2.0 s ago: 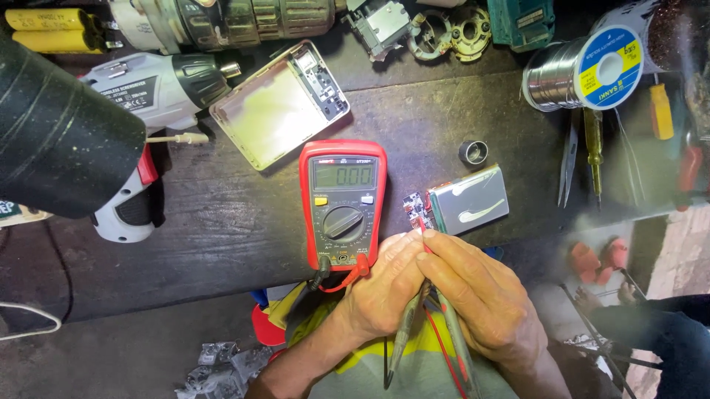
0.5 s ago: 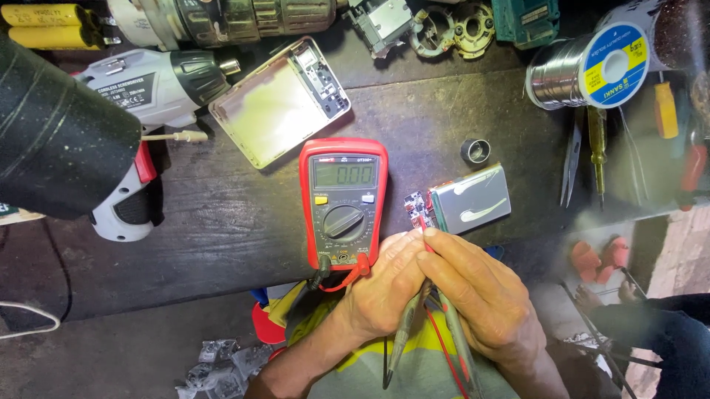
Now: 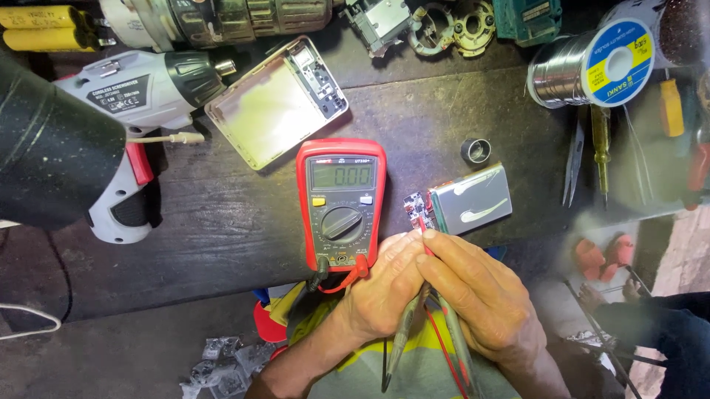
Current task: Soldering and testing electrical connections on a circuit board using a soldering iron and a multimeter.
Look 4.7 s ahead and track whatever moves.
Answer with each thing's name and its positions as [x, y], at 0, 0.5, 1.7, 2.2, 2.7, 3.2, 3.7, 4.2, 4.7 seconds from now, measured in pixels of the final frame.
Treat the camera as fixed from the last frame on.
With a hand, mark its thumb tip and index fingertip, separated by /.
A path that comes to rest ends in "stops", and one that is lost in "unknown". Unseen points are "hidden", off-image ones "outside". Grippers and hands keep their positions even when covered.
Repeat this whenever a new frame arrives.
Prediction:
red multimeter probe: [446, 305] [446, 304] [447, 303] [446, 303] [445, 301] [447, 299] [451, 301] [584, 256] [590, 263]
left hand: [426, 283]/[426, 255] [427, 281]/[428, 254] [428, 279]/[427, 252] [426, 278]/[428, 251] [427, 275]/[427, 251] [426, 279]/[427, 251] [428, 282]/[429, 252] [436, 279]/[434, 264] [446, 281]/[438, 268]
right hand: [440, 287]/[424, 263] [443, 286]/[424, 261] [445, 282]/[423, 259] [444, 278]/[424, 258] [442, 278]/[424, 258] [442, 277]/[423, 259] [444, 278]/[426, 256] [567, 251]/[562, 242] [565, 258]/[558, 251]

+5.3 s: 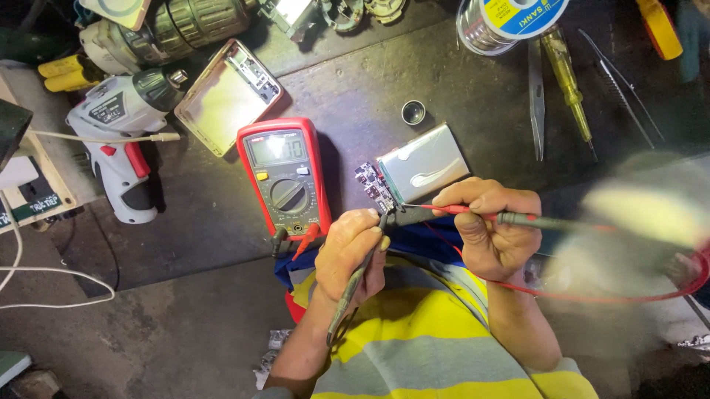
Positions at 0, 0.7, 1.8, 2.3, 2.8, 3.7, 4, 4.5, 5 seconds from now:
red multimeter probe: [505, 218] [479, 220] [484, 156] [480, 144] [445, 133] [469, 135] [466, 131] [462, 130] [483, 167]
right hand: [460, 214]/[476, 207] [419, 205]/[439, 208] [404, 178]/[415, 167] [406, 173]/[415, 165] [394, 173]/[401, 156] [399, 175]/[410, 161] [398, 174]/[409, 162] [397, 172]/[406, 159] [398, 190]/[417, 178]

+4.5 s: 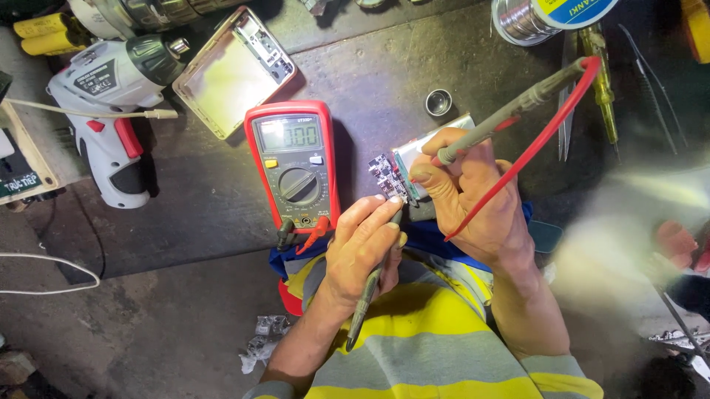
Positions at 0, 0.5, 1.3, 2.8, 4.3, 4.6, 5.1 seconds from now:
red multimeter probe: [494, 124] [514, 165] [479, 279] [471, 281] [523, 226] [526, 241] [517, 262]
black multimeter probe: [374, 277] [373, 278] [374, 276] [374, 275] [344, 258] [350, 237] [355, 223]
left hand: [402, 237]/[401, 224] [403, 238]/[400, 224] [404, 236]/[401, 222] [404, 236]/[403, 223] [372, 232]/[363, 219] [384, 204]/[374, 190] [384, 198]/[375, 182]
right hand: [418, 166]/[429, 152] [418, 184]/[440, 173] [445, 262]/[440, 250] [433, 263]/[433, 256] [453, 202]/[474, 202] [460, 220]/[474, 217] [460, 235]/[454, 231]

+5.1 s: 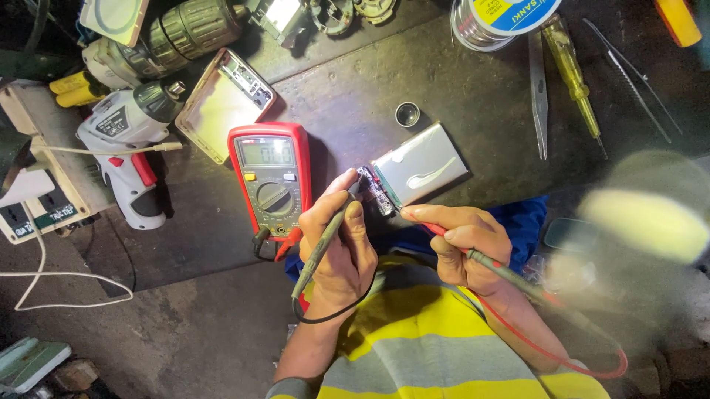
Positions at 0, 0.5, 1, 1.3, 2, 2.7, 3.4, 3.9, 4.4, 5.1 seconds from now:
red multimeter probe: [490, 264] [493, 264] [480, 278] [470, 282] [463, 289] [461, 290] [454, 289] [487, 214] [454, 122] [444, 118]
right hand: [433, 240]/[430, 236] [432, 241]/[436, 239] [420, 249]/[421, 241] [414, 246]/[414, 236] [412, 245]/[413, 237] [413, 268]/[415, 256] [408, 261]/[414, 257] [427, 201]/[431, 191] [396, 171]/[405, 148] [391, 171]/[397, 149]

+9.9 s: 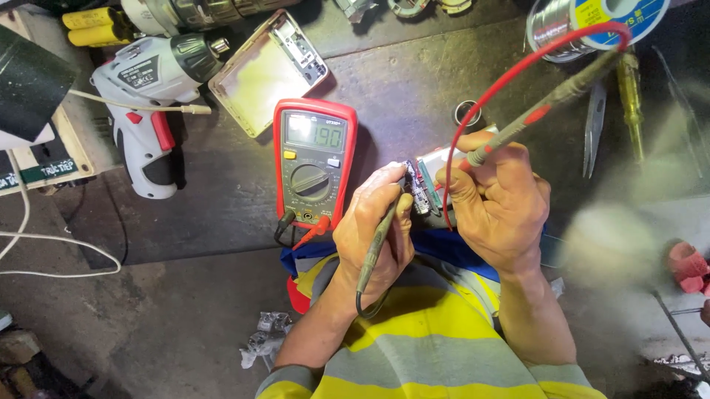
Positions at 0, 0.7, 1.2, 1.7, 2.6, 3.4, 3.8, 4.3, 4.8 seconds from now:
red multimeter probe: [524, 122] [519, 278] [519, 263] [519, 261] [523, 257] [521, 256] [523, 259] [520, 260] [524, 254]
right hand: [452, 167]/[469, 145] [460, 249]/[483, 253] [466, 246]/[487, 239] [459, 241]/[481, 235] [462, 235]/[482, 230] [459, 231]/[482, 229] [460, 238]/[482, 232] [463, 241]/[484, 233] [461, 227]/[482, 227]

